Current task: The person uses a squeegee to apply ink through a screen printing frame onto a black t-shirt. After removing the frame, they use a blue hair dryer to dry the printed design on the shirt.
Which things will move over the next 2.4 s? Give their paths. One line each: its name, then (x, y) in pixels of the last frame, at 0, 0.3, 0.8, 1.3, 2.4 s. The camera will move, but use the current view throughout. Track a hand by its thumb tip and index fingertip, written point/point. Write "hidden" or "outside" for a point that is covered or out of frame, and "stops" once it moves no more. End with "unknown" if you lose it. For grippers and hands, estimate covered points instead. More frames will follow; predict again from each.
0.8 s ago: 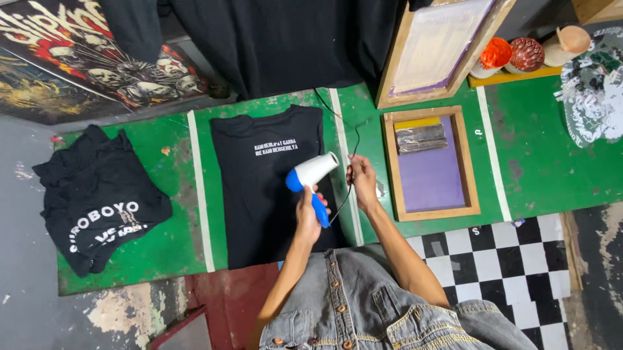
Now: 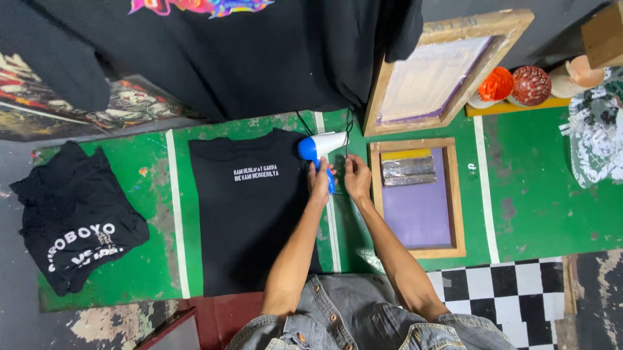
blue and white hair dryer: (318, 153) (327, 141) (329, 130) (334, 126) (334, 126)
left hand: (324, 156)/(317, 160) (331, 148)/(323, 153) (335, 142)/(320, 141) (302, 187)/(292, 178) (230, 220)/(215, 218)
right hand: (348, 160)/(344, 157) (348, 151)/(345, 148) (347, 152)/(354, 145) (341, 187)/(352, 173) (317, 208)/(325, 207)

